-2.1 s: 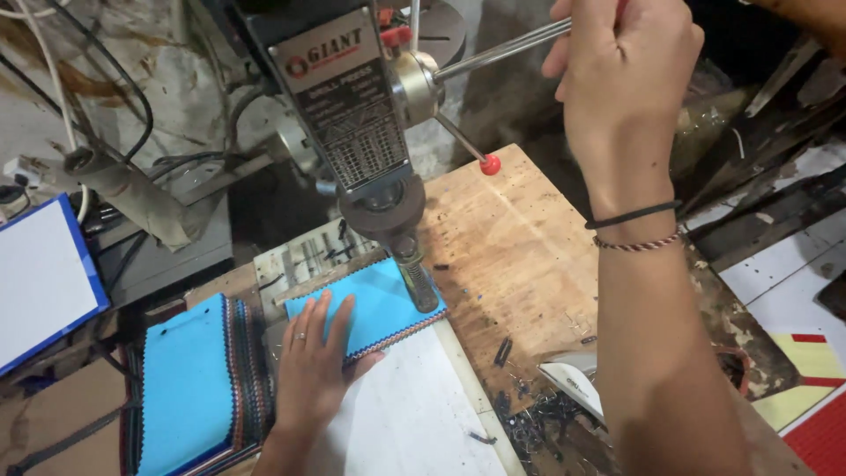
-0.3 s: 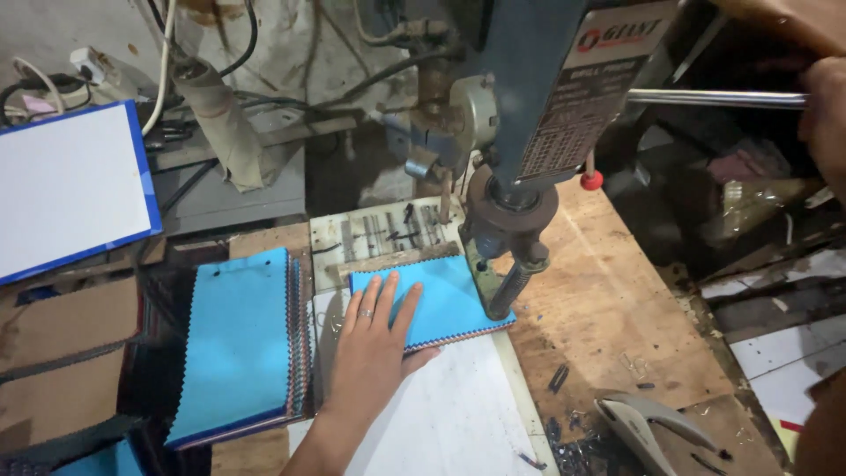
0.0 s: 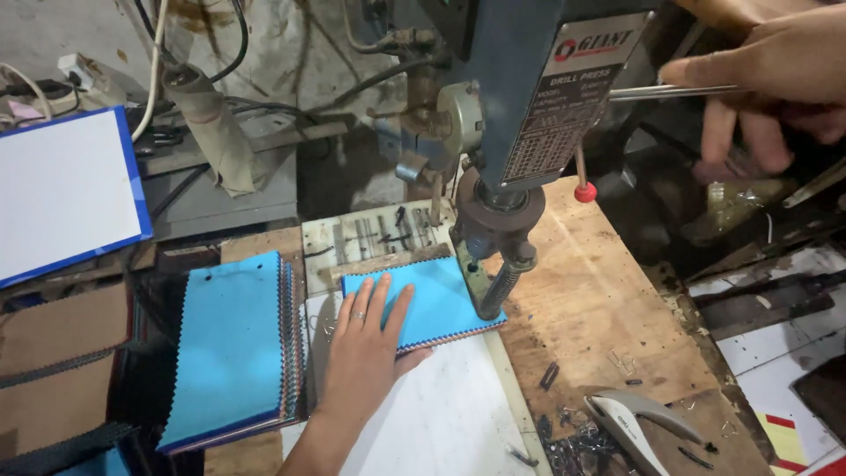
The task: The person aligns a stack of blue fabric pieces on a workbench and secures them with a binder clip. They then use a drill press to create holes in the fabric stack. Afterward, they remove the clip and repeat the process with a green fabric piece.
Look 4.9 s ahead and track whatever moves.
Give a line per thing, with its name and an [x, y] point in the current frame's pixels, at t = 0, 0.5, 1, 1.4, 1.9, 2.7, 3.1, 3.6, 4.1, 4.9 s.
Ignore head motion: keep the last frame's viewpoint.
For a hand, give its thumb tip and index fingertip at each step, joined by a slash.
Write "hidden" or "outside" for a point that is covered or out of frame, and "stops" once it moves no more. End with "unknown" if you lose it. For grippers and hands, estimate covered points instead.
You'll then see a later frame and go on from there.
drill press feed handle with chrome spokes and red knobs: [687, 91] [663, 105] [661, 110] [662, 111] [664, 112] [659, 116] stops
right hand: [663, 72]/[722, 163] [665, 102]/[743, 150] [668, 108]/[721, 159] [670, 107]/[709, 151] [678, 107]/[717, 137] [669, 112]/[710, 158] [670, 113]/[708, 157] [672, 112]/[713, 154] [671, 113]/[712, 152] [675, 116]/[714, 147]

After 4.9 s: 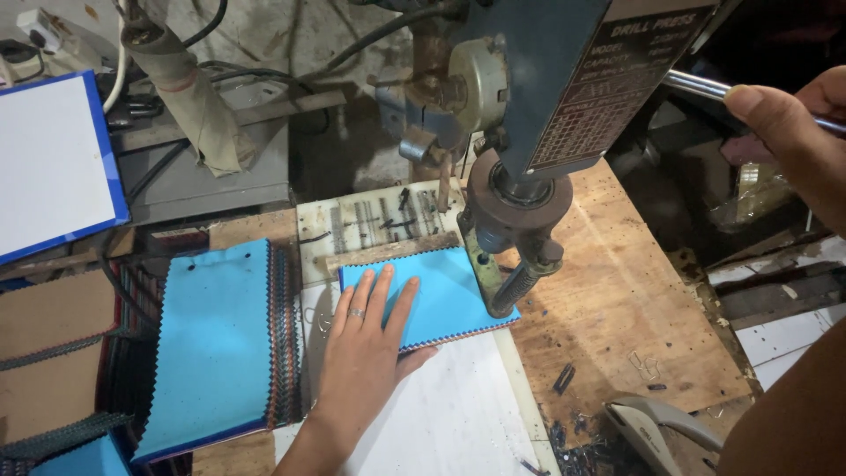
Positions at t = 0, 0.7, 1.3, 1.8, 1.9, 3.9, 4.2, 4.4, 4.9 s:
beige cloth-wrapped cylinder: [189, 100] [189, 100] [189, 100] [189, 100] [189, 100] [189, 100] [189, 100] [182, 77] [242, 112]
left hand: [437, 351]/[415, 279] [437, 351]/[415, 279] [436, 351]/[415, 279] [436, 351]/[414, 279] [436, 350]/[414, 279] [378, 265]/[365, 232] [263, 161]/[223, 143] [205, 72]/[114, 56] [259, 112]/[237, 109]

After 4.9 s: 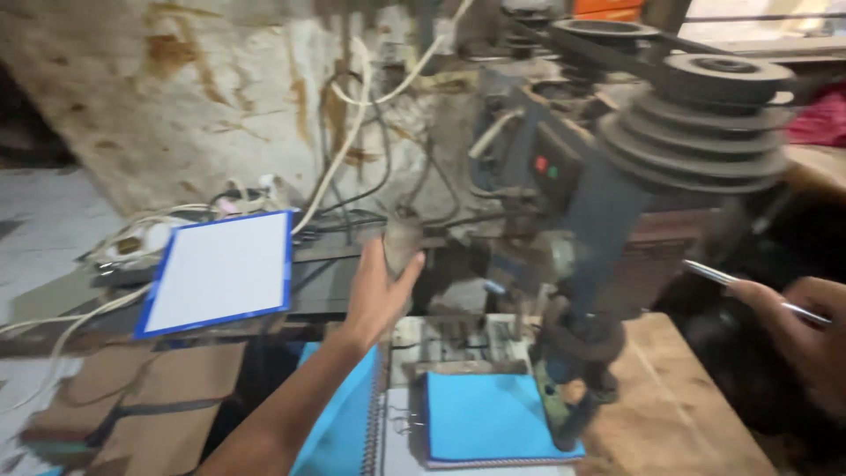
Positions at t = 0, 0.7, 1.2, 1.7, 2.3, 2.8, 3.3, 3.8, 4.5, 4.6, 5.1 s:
drill press feed handle with chrome spokes and red knobs: [731, 282] [734, 285] [728, 285] [728, 286] [729, 284] [728, 284] [729, 287] [732, 286] [736, 291] [736, 292] [739, 297]
beige cloth-wrapped cylinder: [400, 254] [474, 378] [479, 381] [478, 383] [481, 382] [482, 382] [469, 374] [393, 253] [368, 239] stops
left hand: [417, 257]/[400, 252] [488, 407]/[486, 372] [494, 407]/[489, 372] [501, 421]/[489, 374] [501, 415]/[488, 374] [502, 415]/[489, 374] [501, 412]/[480, 373] [412, 243]/[392, 239] [387, 262]/[354, 245] [386, 261]/[329, 241] outside/[536, 407]
right hand: [735, 285]/[777, 337] [743, 292]/[801, 320] [741, 287]/[801, 324] [741, 286]/[806, 336] [739, 284]/[802, 336] [739, 284]/[806, 341] [741, 286]/[795, 334] [743, 287]/[797, 345] [747, 291]/[785, 345] [751, 292]/[790, 353] [726, 301]/[763, 373]

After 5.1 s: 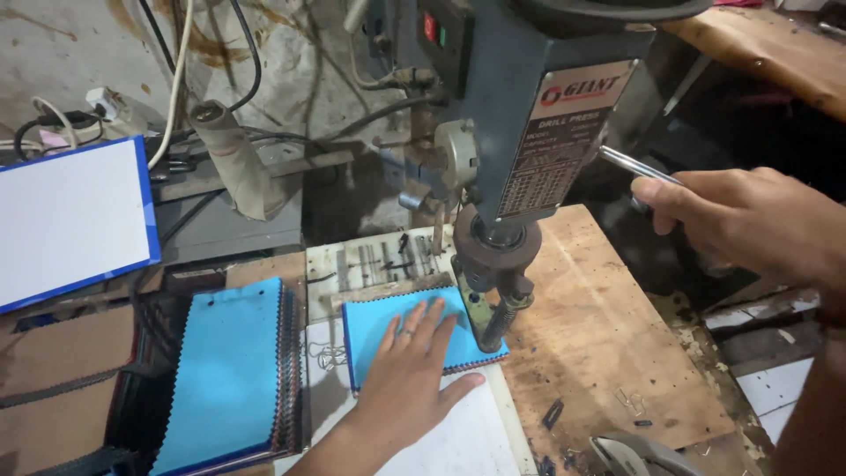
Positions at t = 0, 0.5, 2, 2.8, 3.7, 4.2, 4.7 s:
drill press feed handle with chrome spokes and red knobs: [650, 172] [644, 173] [642, 174] [639, 179] stops
left hand: [482, 377]/[456, 316] [470, 379]/[453, 305] [435, 386]/[411, 313] stops
right hand: [638, 179]/[668, 249] [646, 180]/[668, 225] [653, 191]/[697, 232] [648, 198]/[695, 243] [650, 197]/[683, 237] [646, 198]/[674, 235] [645, 200]/[680, 244]

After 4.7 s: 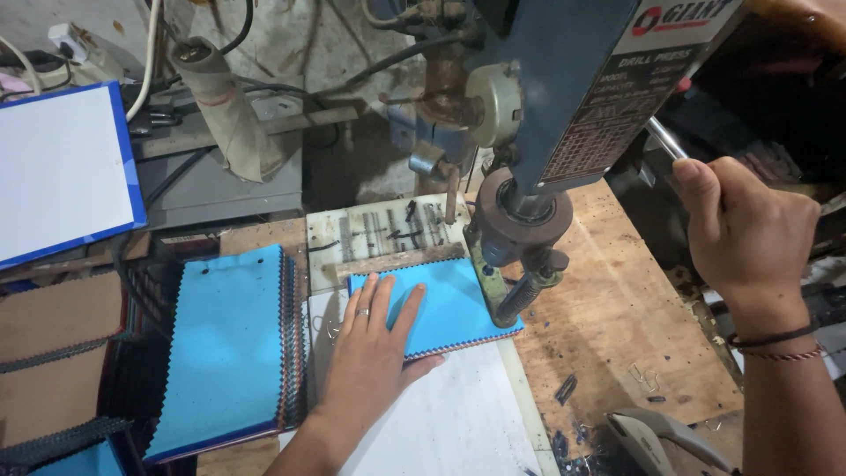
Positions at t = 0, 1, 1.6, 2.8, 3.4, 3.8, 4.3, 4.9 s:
drill press feed handle with chrome spokes and red knobs: [677, 151] [675, 151] [675, 151] [671, 156] [667, 159] [669, 165] [666, 165] [662, 164]
right hand: [686, 170]/[718, 220] [686, 170]/[711, 217] [688, 167]/[707, 213] [680, 167]/[690, 218] [668, 164]/[694, 228] [655, 166]/[684, 217] [659, 167]/[678, 219] [658, 167]/[677, 219]

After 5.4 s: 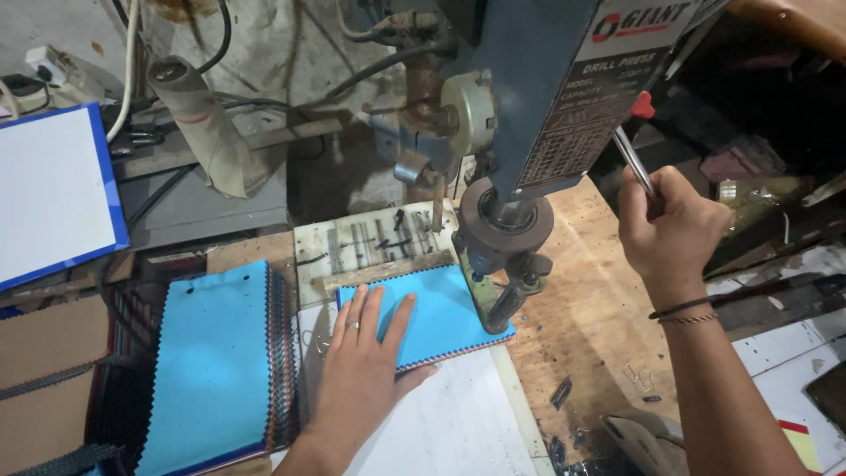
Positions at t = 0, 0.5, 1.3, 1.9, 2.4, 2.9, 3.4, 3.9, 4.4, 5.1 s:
drill press feed handle with chrome spokes and red knobs: [637, 165] [635, 165] [633, 168] [633, 166] [628, 169] [625, 170] [619, 168] [614, 168] [610, 167] [602, 166]
right hand: [636, 172]/[655, 219] [633, 170]/[651, 219] [628, 171]/[648, 219] [628, 172]/[652, 222] [623, 171]/[647, 221] [621, 167]/[642, 215] [617, 163]/[631, 209] [613, 164]/[618, 204] [612, 171]/[619, 196] [583, 151]/[608, 188]

